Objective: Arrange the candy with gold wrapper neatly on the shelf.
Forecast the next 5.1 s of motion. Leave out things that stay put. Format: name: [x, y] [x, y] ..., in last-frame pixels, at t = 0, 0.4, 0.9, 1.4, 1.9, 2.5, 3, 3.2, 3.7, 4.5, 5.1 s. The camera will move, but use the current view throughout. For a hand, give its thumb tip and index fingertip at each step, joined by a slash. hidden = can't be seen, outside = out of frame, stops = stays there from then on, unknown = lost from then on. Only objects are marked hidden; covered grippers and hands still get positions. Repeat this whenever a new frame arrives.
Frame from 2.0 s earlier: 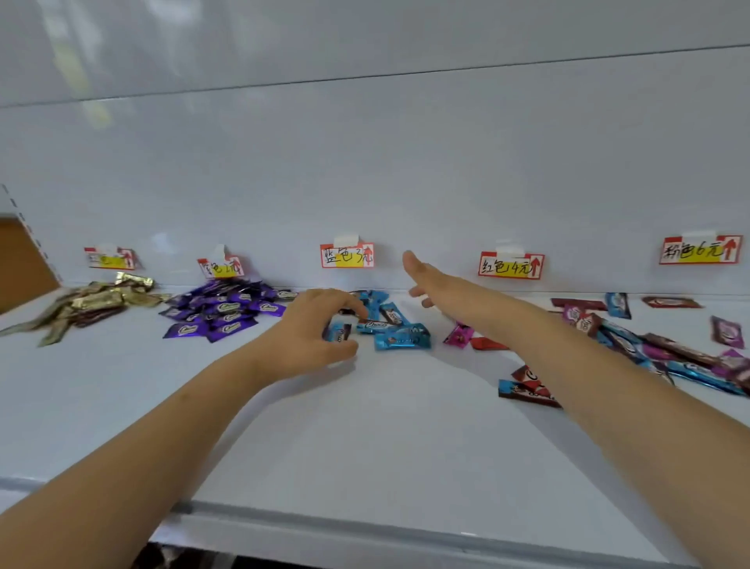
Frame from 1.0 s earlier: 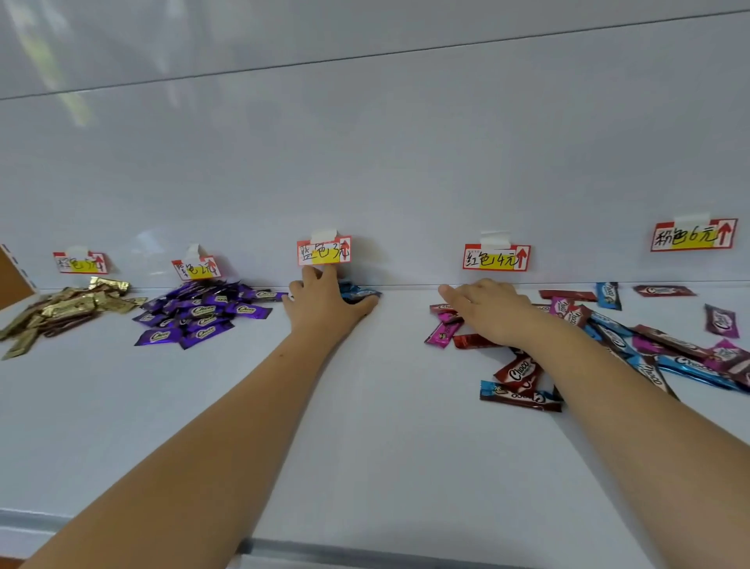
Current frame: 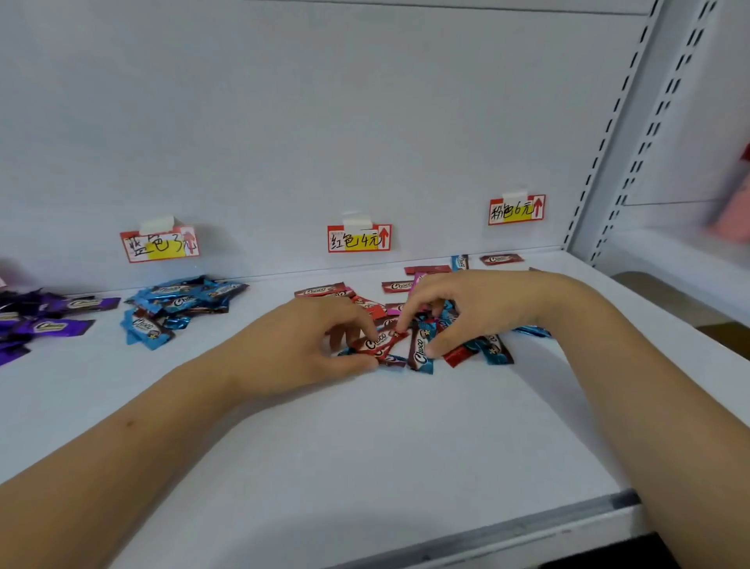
pile of blue candies: [178, 305] [178, 305] [178, 305] [178, 305] [178, 305] [178, 305] [178, 305] [178, 305] [178, 305] [181, 303] [216, 294]
small bunch of blue candies: [381, 360] [352, 356] [301, 286] [312, 271] [351, 277] [433, 309] [417, 263] [403, 261] [397, 242] [192, 347] hidden
small bunch of blue candies: [421, 347] [408, 315] [416, 296] [416, 300] [513, 213] [471, 274] [469, 259] [480, 244] [474, 261] [244, 342] hidden
left hand: [380, 360]/[379, 334] [346, 348]/[365, 319] [299, 302]/[307, 298] [333, 280]/[332, 307] [375, 260]/[377, 290] [457, 326]/[412, 312] [433, 264]/[424, 276] [415, 265]/[409, 265] [388, 233]/[413, 263] [185, 306]/[171, 281] [243, 300]/[194, 286]
right hand: [417, 354]/[398, 332] [411, 318]/[430, 310] [407, 297]/[390, 302] [390, 311]/[392, 311] [494, 197]/[504, 215] [436, 288]/[454, 284] [471, 245]/[467, 255] [479, 231]/[470, 235] [457, 234]/[442, 247] [291, 271]/[293, 259] [316, 290]/[328, 285]

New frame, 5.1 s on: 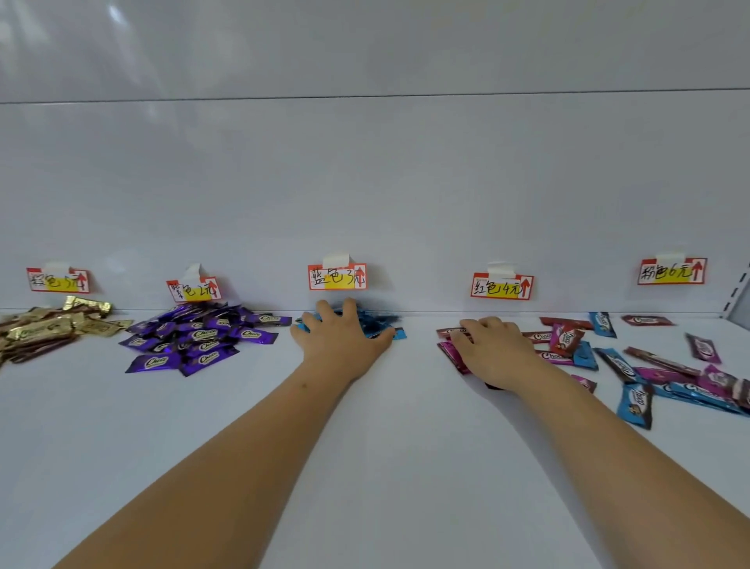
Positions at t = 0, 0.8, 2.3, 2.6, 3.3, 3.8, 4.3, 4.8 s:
pile of blue candies: [369, 323] [342, 328] stops
small bunch of blue candies: hidden hidden [566, 335] [557, 332] [550, 340] [568, 346] [553, 300] [474, 300]
small bunch of blue candies: hidden hidden [700, 401] [706, 401] [666, 354] [608, 321] [604, 316] [611, 298]
left hand: [393, 330]/[349, 313] [490, 344]/[480, 341] [565, 338]/[561, 326] [583, 337]/[554, 321] [575, 349]/[535, 337] [573, 351]/[554, 338] [558, 305]/[551, 297] [484, 297]/[487, 307]
right hand: [460, 329]/[463, 326] [581, 287]/[573, 313] [664, 395]/[683, 390] [662, 399]/[696, 405] [621, 339]/[642, 369] [595, 322]/[607, 329] [590, 317]/[619, 322] [598, 299]/[607, 307]

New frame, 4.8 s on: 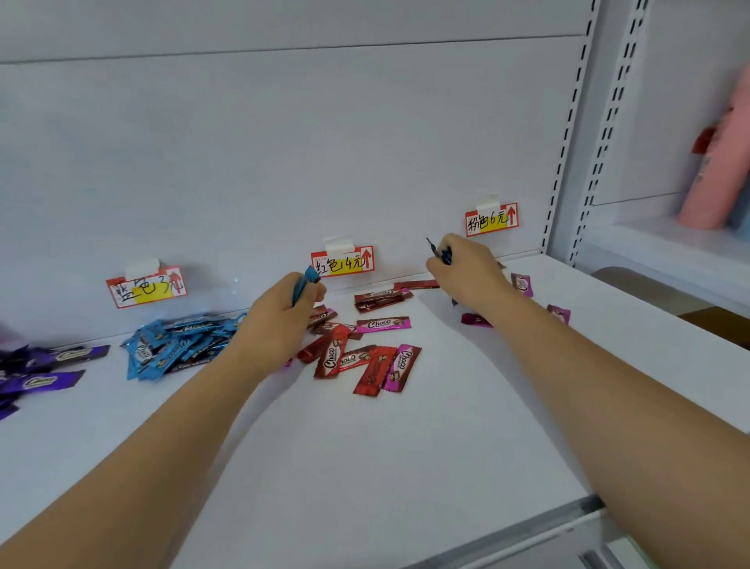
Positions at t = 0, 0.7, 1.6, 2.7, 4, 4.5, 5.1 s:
pile of blue candies: [182, 344] [182, 344] [191, 348] [159, 351] stops
small bunch of blue candies: [305, 284] [229, 328] hidden hidden hidden hidden hidden
small bunch of blue candies: [442, 255] [404, 242] hidden hidden hidden hidden hidden
bunch of red candies: hidden hidden hidden [361, 311] [338, 298] [325, 298] [327, 316]
small bunch of red candies: hidden hidden hidden [398, 296] [389, 302] [420, 295] [421, 296]
left hand: [312, 279]/[322, 288] [246, 330]/[265, 314] [210, 363]/[187, 312] [380, 314]/[365, 299] [372, 282]/[383, 315] [359, 302]/[336, 312] [360, 318]/[340, 320]
right hand: [431, 258]/[440, 264] [389, 236]/[383, 255] [261, 346]/[254, 315] [395, 305]/[389, 295] [397, 305]/[399, 306] [411, 274]/[414, 292] [416, 303]/[436, 303]

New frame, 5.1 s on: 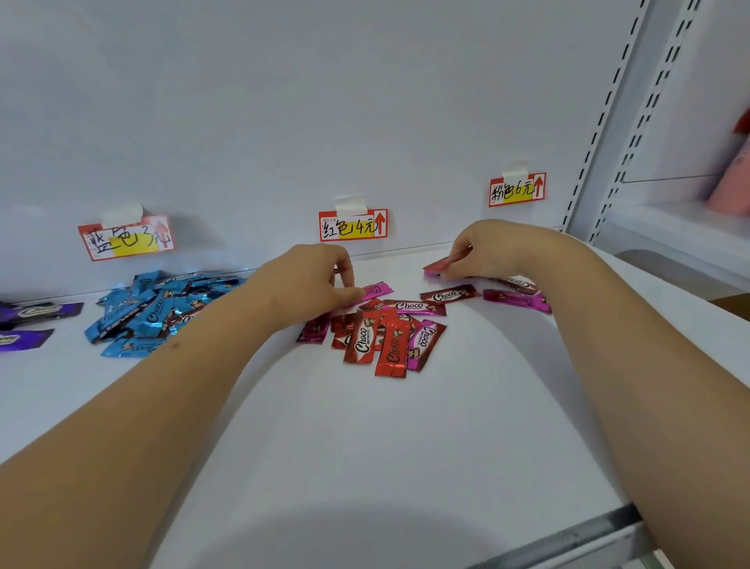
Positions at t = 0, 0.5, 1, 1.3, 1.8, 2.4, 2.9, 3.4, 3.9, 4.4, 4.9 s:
bunch of red candies: [338, 279] [340, 303] [349, 249] [343, 269] [351, 294] [352, 279] [363, 313] [349, 326] [316, 254] [321, 295] [352, 273]
small bunch of red candies: [438, 267] [447, 284] [468, 239] [456, 222] [445, 250] [439, 240] [416, 266] [421, 264] [393, 253] [395, 274] [398, 287]
pink Choco candy: [314, 328] [314, 328] [314, 328] [314, 328] [314, 328] [314, 328] [314, 328] [314, 328] [314, 328] [322, 380] [322, 412]
pink Choco candy: [370, 292] [370, 292] [370, 292] [370, 292] [370, 292] [370, 292] [370, 292] [370, 292] [370, 292] [385, 317] [406, 320]
left hand: [372, 287]/[350, 288] [378, 343]/[336, 331] [349, 265]/[350, 268] [375, 275]/[359, 292] [369, 310]/[346, 308] [358, 292]/[373, 298] [391, 343]/[363, 330] [365, 338]/[364, 318] [334, 264]/[328, 276] [353, 316]/[347, 325] [350, 296]/[355, 231]
right hand: [433, 275]/[453, 276] [438, 306]/[455, 294] [463, 243]/[467, 261] [454, 227]/[455, 235] [442, 267]/[454, 264] [439, 243]/[413, 241] [388, 300]/[407, 295] [399, 308]/[421, 295] [397, 272]/[410, 269] [413, 294]/[387, 302] [385, 245]/[365, 213]

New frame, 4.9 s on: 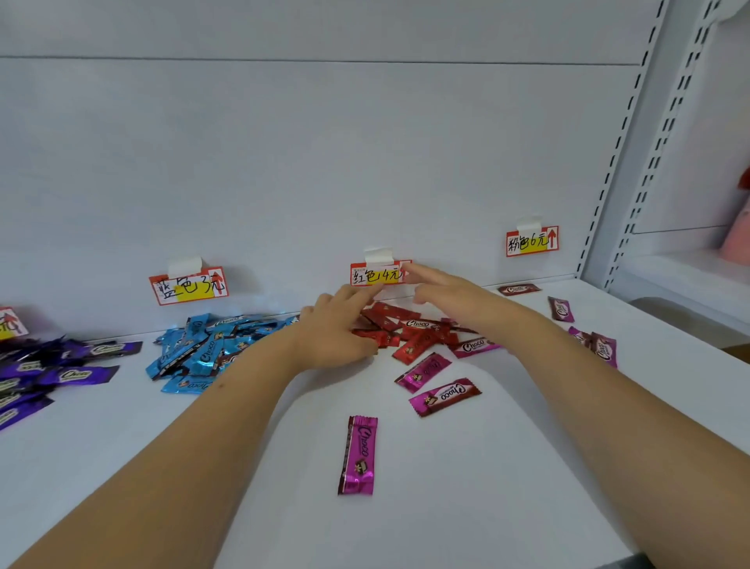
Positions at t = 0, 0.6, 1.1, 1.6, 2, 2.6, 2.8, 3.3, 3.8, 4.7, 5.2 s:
bunch of red candies: [387, 325] [412, 320] [425, 329] [407, 324] stops
pink Choco candy: [359, 454] [359, 454] [359, 454] [359, 454] [359, 454] [359, 454] [359, 454] [359, 454] [359, 454] [432, 379] [469, 383]
pink Choco candy: [422, 371] [422, 371] [422, 371] [422, 371] [422, 371] [422, 371] [461, 374] [446, 371] [443, 358] [443, 358] hidden
pink Choco candy: [444, 397] [444, 397] [444, 397] [444, 397] [444, 397] [444, 397] [444, 397] [444, 397] [444, 397] [444, 397] [487, 408]
red Choco candy: [535, 327] [535, 327] [535, 327] [532, 325] [475, 280] hidden hidden hidden hidden hidden hidden
red Choco candy: [518, 289] [518, 289] [518, 289] [518, 289] [518, 289] [518, 289] [518, 289] [518, 289] [504, 298] [365, 311] [365, 311]
bunch of pink candies: hidden hidden [567, 357] [567, 357] [567, 357] [545, 351] [540, 351] [517, 348] [517, 348] [526, 353] [543, 359]
left hand: [378, 340]/[382, 280] [423, 327]/[433, 312] [429, 342]/[415, 327] [415, 353]/[415, 352] [428, 333]/[445, 333] [457, 364]/[448, 330] [495, 388]/[488, 342] [448, 390]/[453, 361] [392, 339]/[398, 345] [436, 373]/[416, 369] [477, 379]/[482, 345]
right hand: [410, 295]/[392, 265] [452, 328]/[458, 320] [534, 280]/[524, 281] [545, 326]/[542, 327] [510, 291]/[497, 281] [572, 356]/[556, 327] [549, 385]/[538, 328] [552, 307]/[539, 292] [501, 294]/[503, 297] [476, 336]/[476, 326] [500, 281]/[489, 285]

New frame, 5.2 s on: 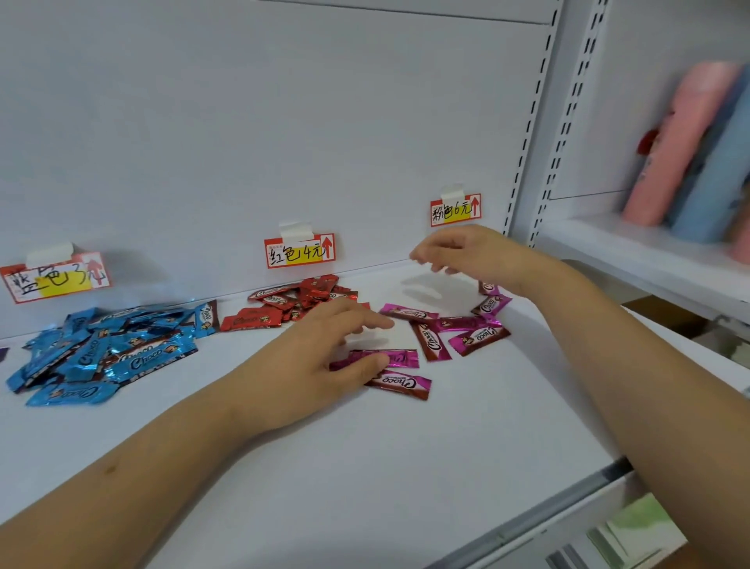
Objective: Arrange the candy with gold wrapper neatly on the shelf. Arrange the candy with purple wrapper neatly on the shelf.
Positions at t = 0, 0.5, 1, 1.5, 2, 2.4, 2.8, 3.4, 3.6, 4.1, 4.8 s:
bunch of red candies: [295, 302] [295, 302] [299, 307] [327, 291] [335, 299] [337, 301] [339, 293] [356, 291] [350, 289] [350, 289] hidden
bunch of pink candies: [455, 327] [500, 318] [429, 306] [430, 261] [460, 257] [460, 257] [454, 254] [447, 252] [445, 252] [431, 249] hidden
left hand: [390, 355]/[399, 319] [481, 329]/[471, 278] [345, 356]/[345, 296] [366, 324]/[371, 292] [316, 300]/[296, 282] [336, 318]/[328, 274] [333, 311]/[329, 273] [339, 307]/[340, 269] [323, 303]/[330, 288] outside/[11, 433] outside
right hand: [420, 251]/[411, 257] [503, 282]/[474, 287] [405, 311]/[433, 268] [427, 260]/[451, 250] [376, 263]/[366, 250] [364, 317]/[348, 286] [383, 272]/[397, 248] [429, 253]/[456, 243] [424, 212]/[435, 246] outside outside

